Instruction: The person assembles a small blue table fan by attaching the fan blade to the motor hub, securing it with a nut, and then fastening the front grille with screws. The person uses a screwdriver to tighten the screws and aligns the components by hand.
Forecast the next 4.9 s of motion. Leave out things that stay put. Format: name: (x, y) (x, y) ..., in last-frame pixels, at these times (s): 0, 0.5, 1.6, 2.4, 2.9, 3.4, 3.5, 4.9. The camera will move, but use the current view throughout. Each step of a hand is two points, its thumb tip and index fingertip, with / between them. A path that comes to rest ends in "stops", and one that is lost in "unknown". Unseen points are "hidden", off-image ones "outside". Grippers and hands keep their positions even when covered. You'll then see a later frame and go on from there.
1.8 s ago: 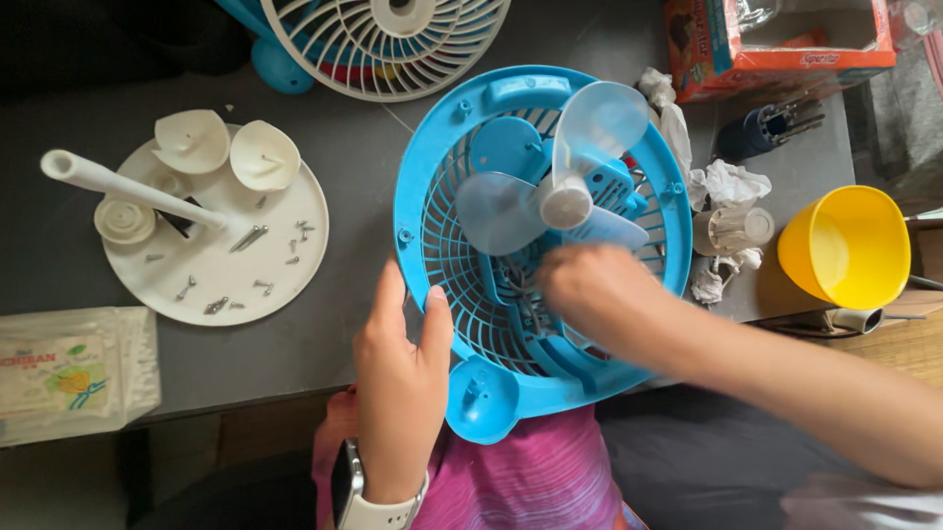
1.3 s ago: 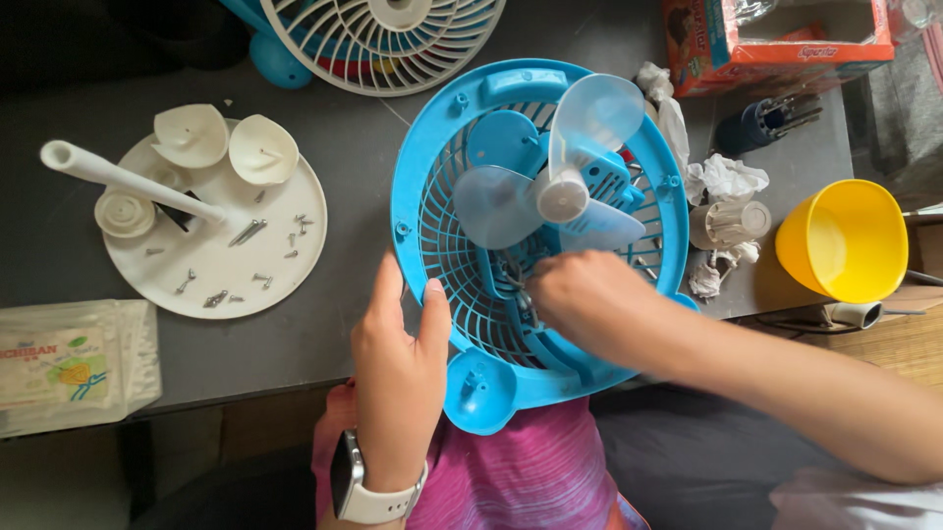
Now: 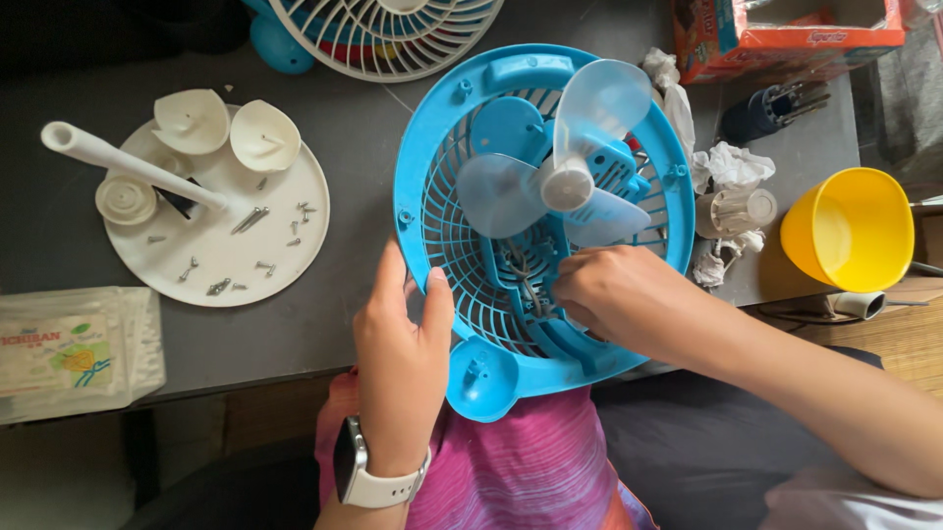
right hand: (570, 315)/(578, 308) (574, 332)/(572, 321) (575, 292)/(582, 290) (596, 325)/(578, 317) (570, 336)/(576, 332) (554, 315)/(565, 312) (561, 310)/(571, 308) (547, 291)/(548, 289)

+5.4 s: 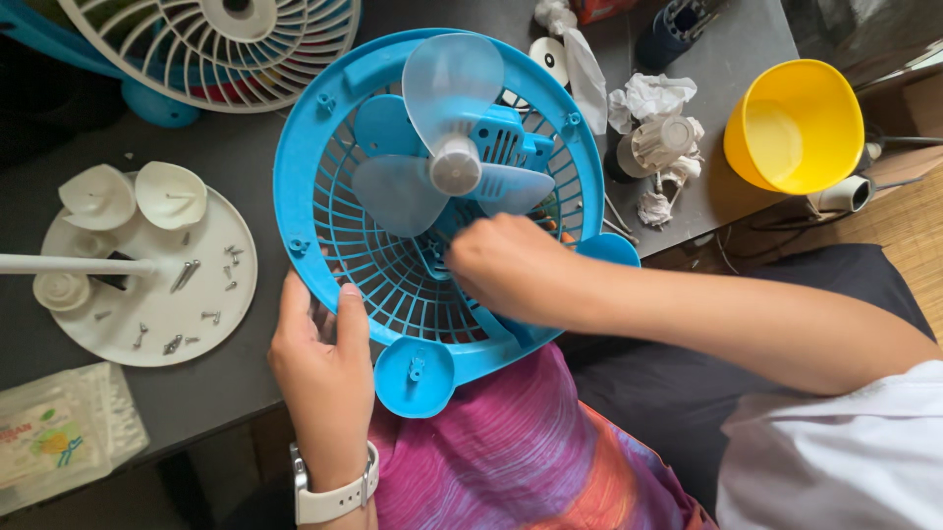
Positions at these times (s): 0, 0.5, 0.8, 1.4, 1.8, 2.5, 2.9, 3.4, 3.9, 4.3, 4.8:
blue fan housing with translucent blades: (439, 200) (433, 203) (425, 202) (418, 210) (421, 210) (446, 198) (344, 161) (384, 144) (380, 140) (370, 142) (360, 150)
white cotton swab: hidden hidden hidden (483, 324) (503, 310) (497, 251) (564, 214) (482, 247) (446, 225) hidden hidden
left hand: (351, 288)/(335, 259) (342, 288)/(326, 258) (335, 285)/(320, 257) (330, 286)/(314, 260) (332, 289)/(317, 263) (379, 293)/(387, 286) (346, 297)/(324, 256) (376, 322)/(300, 257) (378, 315)/(302, 254) (373, 312)/(301, 252) (370, 314)/(289, 245)
right hand: (471, 281)/(485, 279) (489, 322)/(506, 317) (488, 322)/(477, 317) (510, 323)/(496, 313) (526, 322)/(528, 313) (525, 244)/(522, 232) (587, 221)/(587, 209) (530, 255)/(488, 242) (505, 240)/(459, 225) (505, 244)/(465, 222) (514, 245)/(490, 231)

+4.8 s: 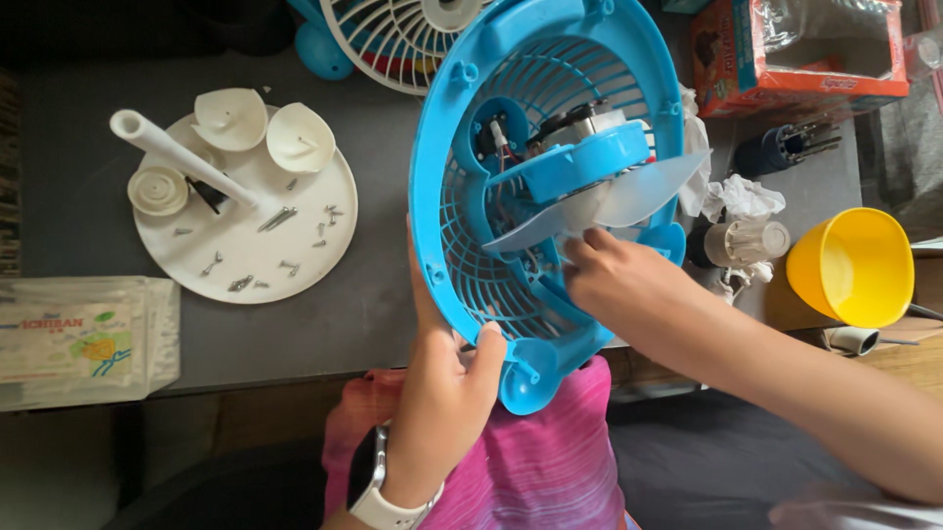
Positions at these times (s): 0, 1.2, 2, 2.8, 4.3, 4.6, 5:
white cotton swab: hidden hidden hidden hidden hidden (666, 313) (632, 325)
left hand: (493, 325)/(439, 237) (489, 321)/(428, 237) (488, 318)/(431, 234) (488, 319)/(443, 246) (488, 318)/(456, 249) (485, 318)/(451, 249) (487, 316)/(459, 252)
right hand: (614, 301)/(595, 282) (589, 312)/(568, 306) (601, 332)/(582, 321) (616, 318)/(611, 315) (634, 345)/(626, 337) (691, 328)/(676, 309) (673, 343)/(644, 316)

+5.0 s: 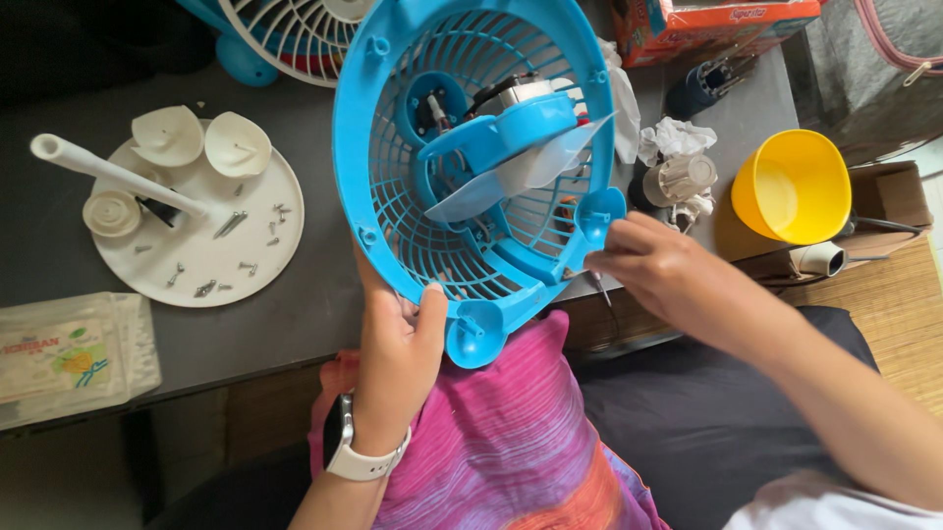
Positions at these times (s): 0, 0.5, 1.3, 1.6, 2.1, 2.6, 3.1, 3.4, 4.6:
blue fan housing with translucent blades: (473, 149) (474, 150) (470, 141) (475, 140) (466, 146) (440, 163) (433, 139) (451, 123) (453, 70)
white cotton swab: (578, 272) (579, 266) (565, 282) (559, 289) (560, 311) (739, 208) (701, 230) hidden hidden
left hand: (436, 287)/(400, 230) (434, 285)/(392, 224) (434, 282)/(387, 219) (435, 281)/(387, 219) (430, 282)/(385, 220) (380, 261)/(361, 210) (362, 193)/(342, 163) (368, 182)/(294, 142) (716, 243)/(671, 212)
right hand: (618, 283)/(586, 262) (618, 268)/(589, 254) (634, 274)/(605, 253) (595, 295)/(567, 279) (596, 319)/(581, 301) (756, 231)/(755, 211) (698, 250)/(705, 232) (683, 230)/(689, 220) (646, 63)/(632, 59)

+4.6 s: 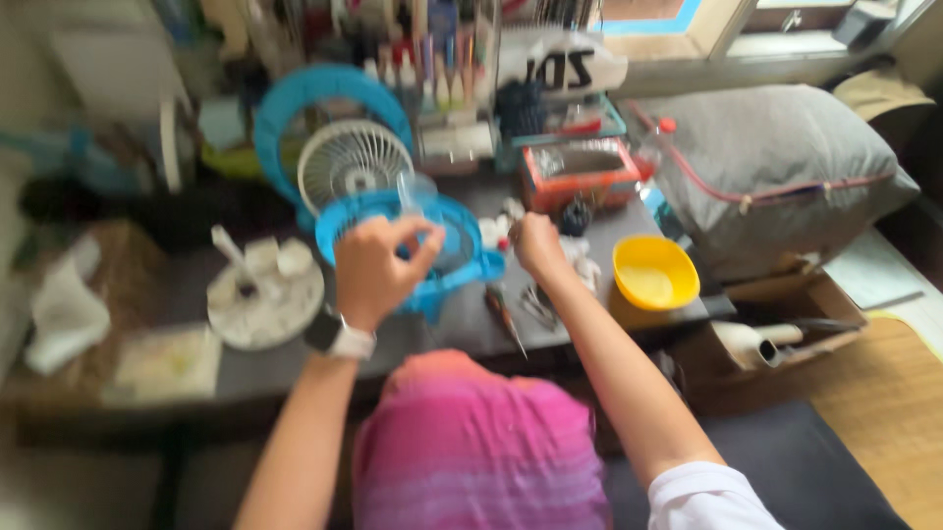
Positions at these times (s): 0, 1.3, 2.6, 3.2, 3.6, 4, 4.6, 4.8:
blue fan housing with translucent blades: (398, 247) (398, 247) (398, 247) (398, 247) (421, 272) (414, 283) (416, 275) (415, 274)
white cotton swab: hidden (668, 228) (657, 276) (576, 254) (531, 277) (501, 277) (492, 283) (492, 283)
left hand: (437, 238)/(430, 235) (583, 241)/(586, 239) (469, 190)/(480, 159) (469, 255)/(452, 255) (484, 311)/(489, 284) (482, 317)/(491, 298) (479, 307)/(487, 290) (477, 308)/(487, 291)
right hand: (516, 235)/(509, 234) (676, 232)/(674, 229) (655, 280)/(658, 280) (589, 255)/(584, 253) (546, 284)/(544, 273) (515, 287)/(511, 271) (520, 288)/(497, 275) (515, 285)/(494, 271)

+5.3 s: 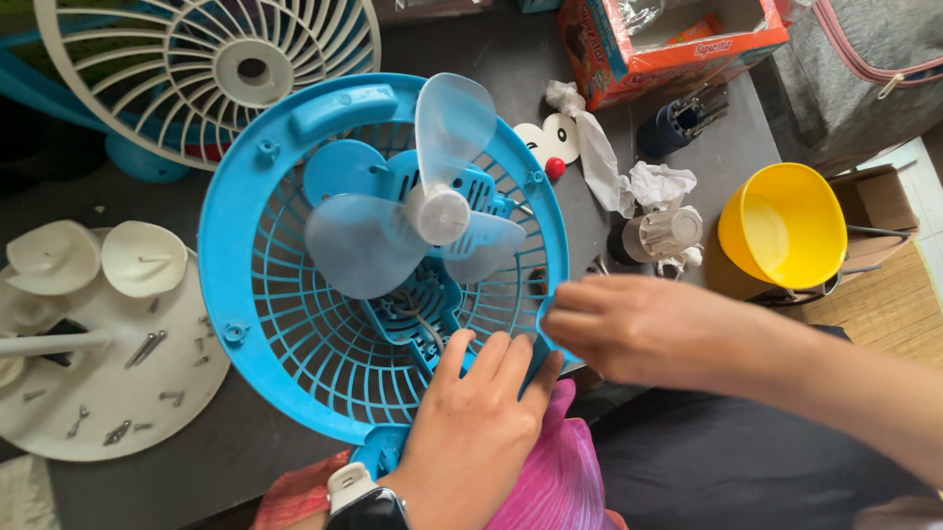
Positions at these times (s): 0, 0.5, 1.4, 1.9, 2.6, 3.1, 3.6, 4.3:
white cotton swab: (553, 318) (552, 313) (573, 315) (575, 340) (556, 326) (554, 321) (553, 317) hidden
left hand: (535, 405)/(548, 355) (529, 402)/(552, 348) (526, 402)/(549, 349) (531, 400)/(556, 347) (544, 403)/(557, 355) (548, 405)/(559, 357) (542, 395)/(560, 349) (543, 398)/(528, 321)
right hand: (596, 355)/(582, 337) (598, 325)/(560, 298) (632, 350)/(591, 311) (596, 383)/(577, 352) (595, 351)/(572, 315) (587, 334)/(546, 301) (605, 345)/(565, 308) (617, 348)/(605, 324)

